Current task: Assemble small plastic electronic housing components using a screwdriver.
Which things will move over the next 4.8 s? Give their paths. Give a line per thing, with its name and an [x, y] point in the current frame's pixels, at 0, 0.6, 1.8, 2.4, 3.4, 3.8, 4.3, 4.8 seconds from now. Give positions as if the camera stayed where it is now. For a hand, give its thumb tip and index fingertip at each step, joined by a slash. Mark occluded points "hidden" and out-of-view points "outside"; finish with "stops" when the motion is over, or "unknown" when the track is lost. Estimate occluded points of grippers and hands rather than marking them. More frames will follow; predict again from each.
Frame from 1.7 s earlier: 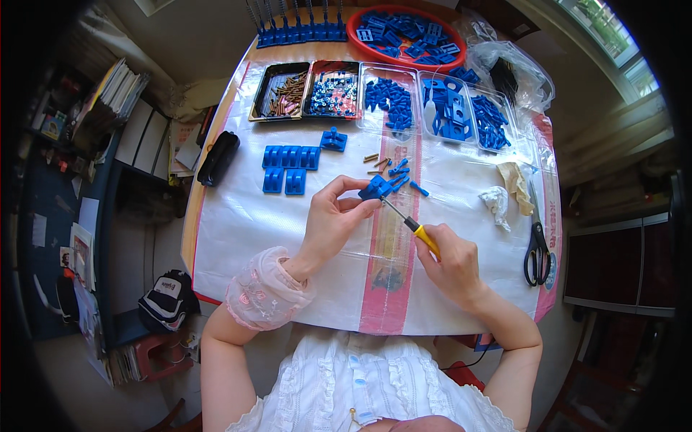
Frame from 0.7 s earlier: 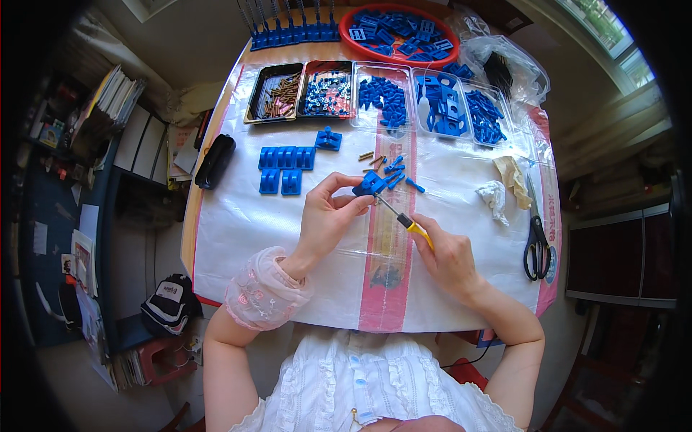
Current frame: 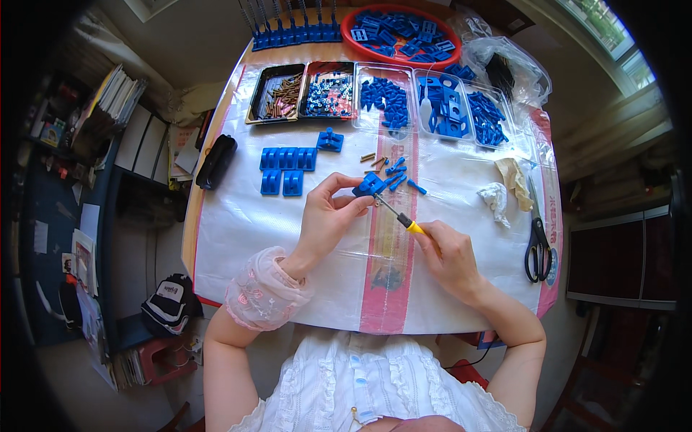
right hand: [417, 238]/[421, 228] [418, 237]/[425, 230] [415, 242]/[429, 221] [417, 239]/[426, 214] [414, 243]/[427, 224] [417, 238]/[424, 217] [418, 238]/[428, 227] [419, 236]/[429, 219]

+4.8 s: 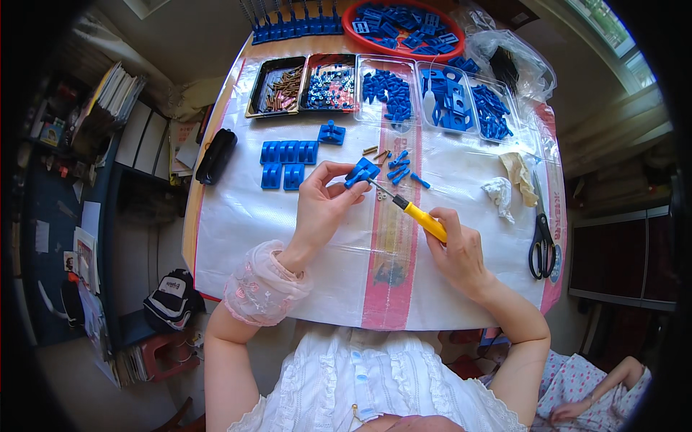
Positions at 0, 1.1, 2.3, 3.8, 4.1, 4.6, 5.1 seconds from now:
right hand: [423, 231]/[433, 214] [422, 231]/[428, 213] [424, 231]/[436, 206] [419, 241]/[423, 219] stops

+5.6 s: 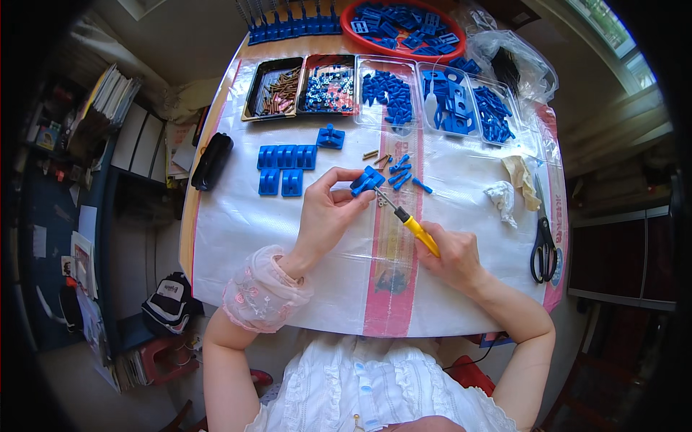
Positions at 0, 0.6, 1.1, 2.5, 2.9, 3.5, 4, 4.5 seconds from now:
yellow-handled screwdriver: [408, 220] [408, 217] [408, 217] [418, 210] [414, 221] [427, 207] [425, 215] [424, 220]
blue plastic housing: [367, 181] [367, 179] [367, 180] [366, 189] [367, 190] [370, 198] stops
left hand: [371, 194]/[364, 176] [373, 191]/[364, 173] [359, 178]/[363, 171] [360, 186]/[356, 182] [363, 189]/[357, 184] [370, 198]/[374, 179] [372, 205]/[378, 180] [372, 206]/[378, 180]
right hand: [419, 241]/[424, 227] [419, 240]/[423, 223] [419, 239]/[423, 223] [438, 226]/[443, 209] [423, 237]/[434, 229] [441, 216]/[450, 202] [438, 227]/[448, 215] [435, 231]/[446, 221]

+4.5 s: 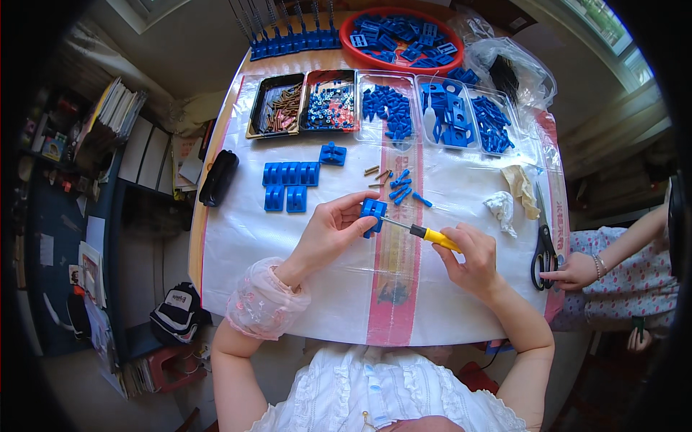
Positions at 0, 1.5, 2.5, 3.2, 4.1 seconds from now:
yellow-handled screwdriver: [424, 233] [423, 233] [418, 247] [420, 245] [421, 237]
right hand: [435, 244]/[445, 234] [434, 245]/[442, 236] [424, 263]/[431, 253] [425, 257]/[432, 251] [428, 246]/[435, 239]

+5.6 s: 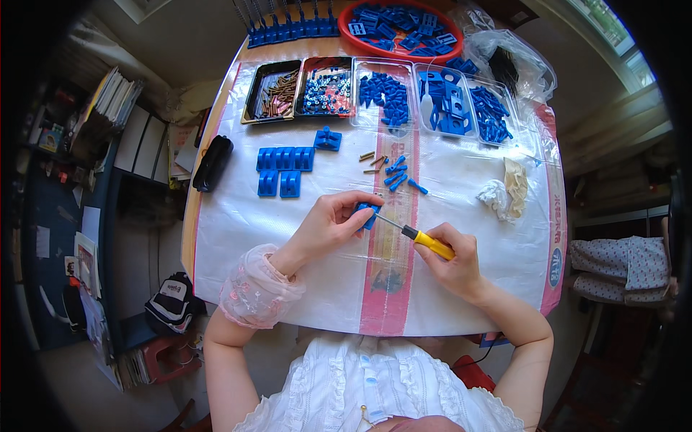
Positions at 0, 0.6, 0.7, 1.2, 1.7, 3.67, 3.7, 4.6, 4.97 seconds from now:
yellow-handled screwdriver: [416, 235] [417, 225] [421, 221] [412, 270] [410, 278] [424, 224] stops
blue plastic housing: [367, 215] [361, 198] [365, 197] [395, 221] [404, 236] [376, 203] [376, 203] [373, 211] [373, 209]
left hand: [371, 214]/[381, 204] [360, 193]/[372, 179] [362, 197]/[374, 179] [391, 236]/[397, 209] [401, 247]/[407, 227] [368, 199]/[381, 191] [368, 199]/[381, 191] [375, 211]/[382, 205] [375, 210]/[382, 201]
right hand: [419, 246]/[429, 240] [418, 236]/[428, 232] [421, 233]/[431, 227] [408, 258]/[419, 247] [407, 260]/[411, 233] [425, 233]/[433, 220] [425, 233]/[433, 220] [424, 242]/[431, 229] [424, 238]/[431, 228]

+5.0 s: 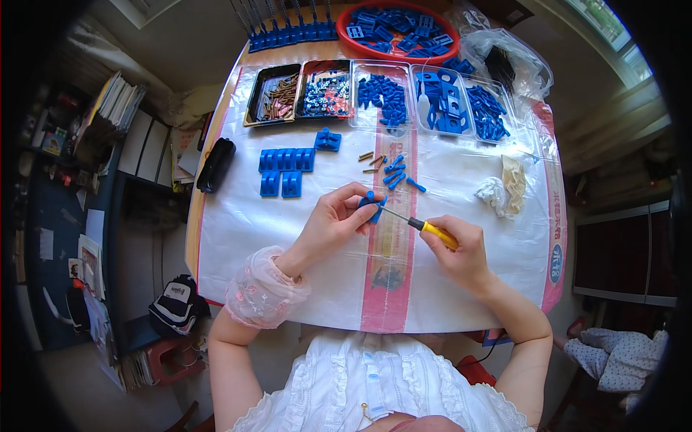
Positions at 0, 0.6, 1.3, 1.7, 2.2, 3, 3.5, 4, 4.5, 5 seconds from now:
yellow-handled screwdriver: [422, 226] [416, 226] [412, 230] [411, 231] [410, 232] [409, 233] [409, 231] [444, 205] [432, 218] [430, 221]
blue plastic housing: [373, 207] [336, 167] [333, 148] stops
blue plastic housing: [307, 160] [307, 160] [307, 160] [307, 160] [307, 160] [311, 161] [322, 179] [394, 220] [413, 232] [411, 233]
left hand: [374, 208]/[382, 199] [337, 179]/[336, 151] [340, 177]/[319, 154] [299, 163]/[293, 146] [291, 175]/[290, 170] [306, 156]/[292, 158] [313, 174]/[306, 178] [387, 213]/[383, 216] [403, 228]/[412, 223] [403, 230]/[413, 223]
right hand: [423, 234]/[430, 225] [419, 235]/[424, 226] [416, 238]/[422, 230] [416, 240]/[421, 231] [414, 241]/[420, 231] [413, 242]/[419, 233] [413, 240]/[419, 232] [437, 215]/[445, 210] [425, 227]/[431, 218] [423, 232]/[430, 220]

